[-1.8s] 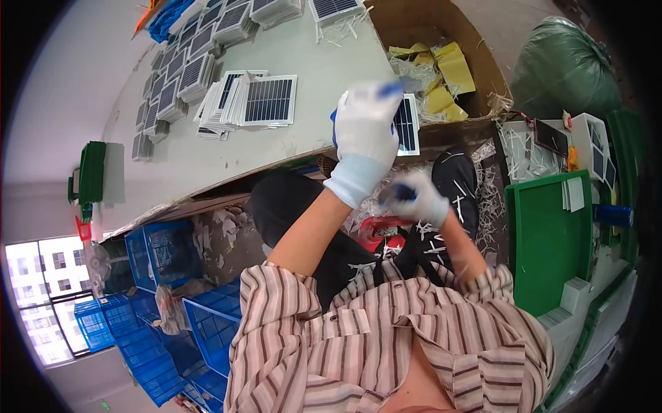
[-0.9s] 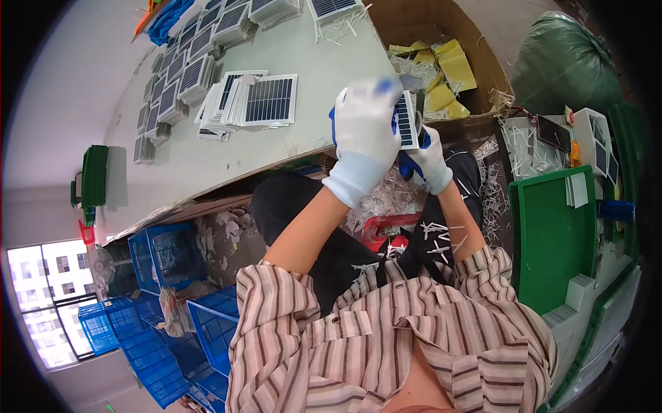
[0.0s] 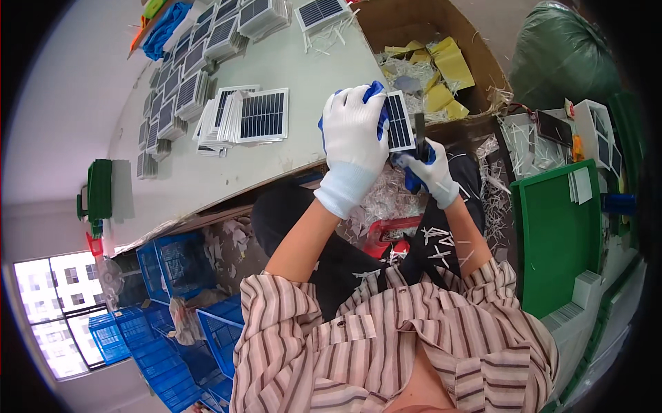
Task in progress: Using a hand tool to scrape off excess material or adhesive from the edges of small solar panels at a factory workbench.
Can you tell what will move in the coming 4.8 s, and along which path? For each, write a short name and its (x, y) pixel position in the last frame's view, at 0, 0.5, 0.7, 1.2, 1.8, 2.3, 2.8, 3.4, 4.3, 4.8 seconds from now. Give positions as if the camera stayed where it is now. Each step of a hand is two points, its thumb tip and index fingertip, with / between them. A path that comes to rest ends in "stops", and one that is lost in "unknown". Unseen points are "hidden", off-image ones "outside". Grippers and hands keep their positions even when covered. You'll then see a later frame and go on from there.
scraper knife with dark handle: (420, 136) (441, 167) (439, 108) (488, 146) (560, 200) (438, 154) (426, 153) (419, 126) (412, 94) (426, 156)
small white-edged solar panel: (392, 123) (392, 124) (387, 124) (440, 137) (536, 205) stops
small white-edged solar panel: (262, 116) (262, 116) (262, 116) (262, 116) (285, 117) (393, 123) (391, 120) (388, 118) (390, 125) (397, 122)
left hand: (383, 123)/(381, 96) (385, 124)/(387, 98) (382, 121)/(382, 96) (343, 122)/(330, 87) (264, 124)/(277, 96) (384, 118)/(381, 92) (388, 118)/(381, 89) (375, 124)/(370, 95) (375, 117)/(365, 88) (391, 120)/(387, 94)
right hand: (400, 158)/(399, 150) (415, 174)/(424, 169) (425, 120)/(433, 104) (478, 148)/(478, 132) (549, 204)/(549, 207) (421, 165)/(425, 161) (398, 168)/(408, 150) (396, 146)/(394, 138) (397, 122)/(391, 113) (398, 169)/(409, 146)

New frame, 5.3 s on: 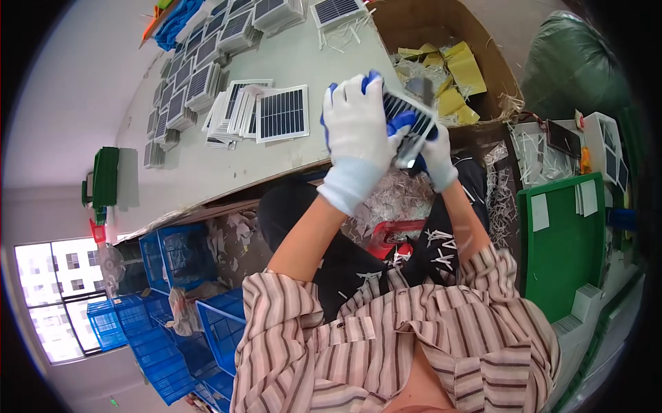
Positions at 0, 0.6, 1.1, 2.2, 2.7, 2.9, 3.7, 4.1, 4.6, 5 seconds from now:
scraper knife with dark handle: (428, 101) (434, 146) (435, 113) (532, 170) (409, 194) (431, 144) (409, 75) (424, 123) (429, 144) (411, 83)
small white-edged solar panel: (403, 126) (409, 122) (412, 123) hidden (541, 212) stops
small white-edged solar panel: (282, 114) (282, 114) (282, 114) (396, 117) (405, 120) (409, 120) (420, 128) (397, 121) (405, 118) (406, 131)
left hand: (386, 113)/(382, 84) (402, 117)/(400, 91) (400, 118)/(401, 89) (396, 118)/(396, 90) (399, 109)/(402, 84) (404, 114)/(404, 87) (401, 123)/(408, 97) (387, 119)/(387, 94) (395, 120)/(392, 94) (405, 131)/(404, 97)
right hand: (414, 124)/(407, 119) (406, 150)/(419, 134) (425, 122)/(421, 98) (512, 176)/(514, 175) (398, 193)/(401, 180) (415, 138)/(416, 125) (391, 105)/(396, 97) (402, 151)/(403, 143) (402, 151)/(416, 135) (417, 102)/(402, 100)

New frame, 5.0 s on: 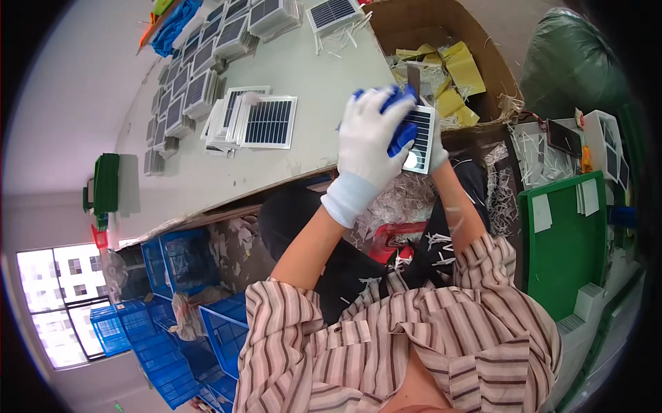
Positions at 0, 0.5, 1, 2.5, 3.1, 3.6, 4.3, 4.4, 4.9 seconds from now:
scraper knife with dark handle: (414, 87) (410, 212) (424, 86) (541, 153) (558, 194) (434, 149) (426, 95) (424, 86) (434, 150)
small white-edged solar panel: (410, 138) (415, 134) (425, 137) (494, 151) (542, 218) stops
small white-edged solar panel: (268, 122) (268, 122) (268, 122) (276, 122) (388, 114) (417, 134) (411, 132) (420, 139) (411, 133)
left hand: (408, 137)/(407, 102) (399, 122)/(405, 102) (406, 130)/(404, 103) (289, 154)/(287, 100) (385, 146)/(391, 118) (405, 121)/(410, 97) (412, 124)/(417, 101) (416, 130)/(419, 104) (393, 125)/(403, 104)
right hand: (419, 106)/(405, 104) (396, 214)/(400, 198) (400, 120)/(401, 109) (514, 158)/(516, 155) (551, 205)/(558, 206) (407, 169)/(409, 167) (390, 117)/(400, 104) (401, 108)/(403, 101) (406, 170)/(404, 162)

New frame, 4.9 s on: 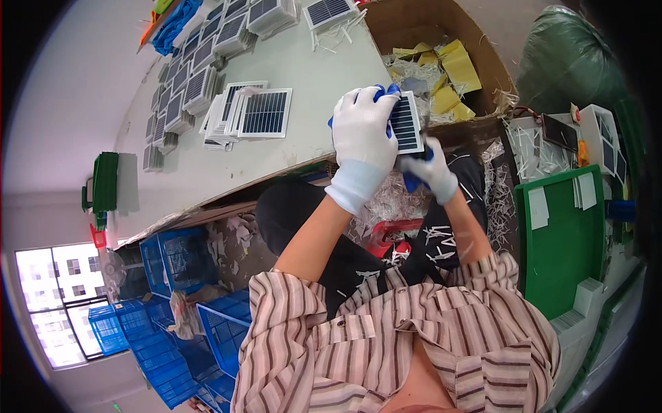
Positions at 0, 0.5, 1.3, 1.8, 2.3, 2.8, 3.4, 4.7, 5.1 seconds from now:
scraper knife with dark handle: (425, 142) hidden hidden (427, 127) (427, 146) (431, 122) (567, 196) hidden (427, 119)
small white-edged solar panel: (399, 123) (406, 122) (412, 119) (400, 126) (406, 119) (407, 123) (545, 207) (539, 207) (539, 207)
small white-edged solar panel: (265, 113) (265, 113) (265, 113) (265, 113) (265, 113) (265, 113) (265, 113) (409, 124) (400, 118)
left hand: (383, 118)/(393, 97) (400, 126)/(398, 97) (390, 115)/(398, 96) (392, 120)/(400, 97) (390, 116)/(394, 93) (390, 121)/(389, 89) (271, 121)/(278, 93) (404, 126)/(403, 97) (387, 118)/(392, 93)
right hand: (398, 163)/(396, 155) (396, 100)/(392, 95) (399, 131)/(403, 110) (402, 145)/(402, 140) (402, 149)/(410, 130) (426, 135)/(426, 114) (555, 207)/(561, 212) (395, 101)/(393, 99) (404, 140)/(406, 136)

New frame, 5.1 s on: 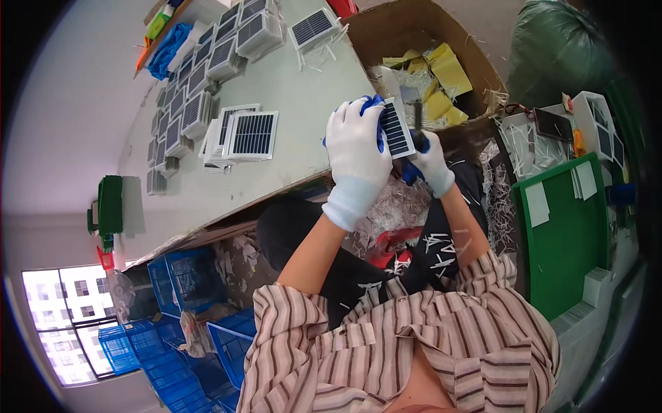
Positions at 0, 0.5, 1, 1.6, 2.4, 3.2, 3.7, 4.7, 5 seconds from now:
scraper knife with dark handle: (418, 128) (420, 143) (396, 90) (427, 138) (404, 208) (423, 133) (423, 156) (568, 188) (554, 187)
small white-edged solar panel: (389, 130) (395, 127) (395, 131) (392, 132) (391, 136) (388, 128) (396, 129) (546, 196) (537, 207)
small white-edged solar panel: (253, 134) (253, 134) (253, 134) (253, 134) (253, 134) (253, 134) (253, 134) (273, 124) (355, 121)
left hand: (377, 131)/(380, 106) (387, 131)/(384, 105) (386, 135)/(388, 109) (379, 132)/(381, 106) (384, 135)/(382, 107) (383, 136)/(383, 107) (389, 135)/(385, 104) (257, 151)/(266, 122) (351, 158)/(354, 131)
right hand: (398, 151)/(399, 147) (389, 144)/(394, 125) (379, 124)/(386, 111) (402, 157)/(401, 150) (389, 221)/(395, 213) (402, 151)/(400, 146) (400, 159)/(406, 145) (557, 197)/(562, 199) (547, 196)/(556, 196)

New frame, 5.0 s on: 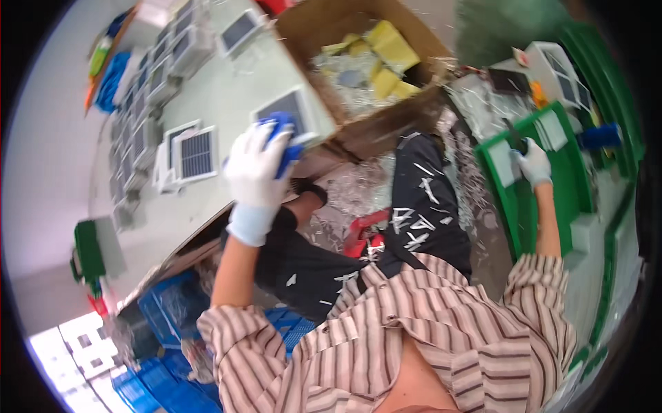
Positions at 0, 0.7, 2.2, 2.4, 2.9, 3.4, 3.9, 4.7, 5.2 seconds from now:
scraper knife with dark handle: (517, 139) (356, 188) (333, 91) (327, 78) (347, 200) (325, 74) (354, 193) (362, 109) (530, 140)
small white-edged solar panel: (284, 119) (324, 122) (320, 115) (331, 124) (321, 121) (326, 122) (323, 121) (334, 121) (509, 156)
left hand: (291, 157)/(286, 129) (319, 118)/(308, 92) (311, 118)/(306, 95) (326, 124)/(321, 98) (313, 119)/(307, 95) (327, 119)/(316, 92) (314, 117)/(311, 92) (324, 130)/(311, 92) (199, 167)/(199, 138)
right hand: (512, 150)/(521, 148) (343, 212)/(336, 205) (317, 98)/(310, 92) (332, 111)/(319, 102) (338, 201)/(337, 190) (332, 103)/(318, 100) (341, 197)/(341, 187) (374, 121)/(354, 104) (521, 154)/(529, 156)

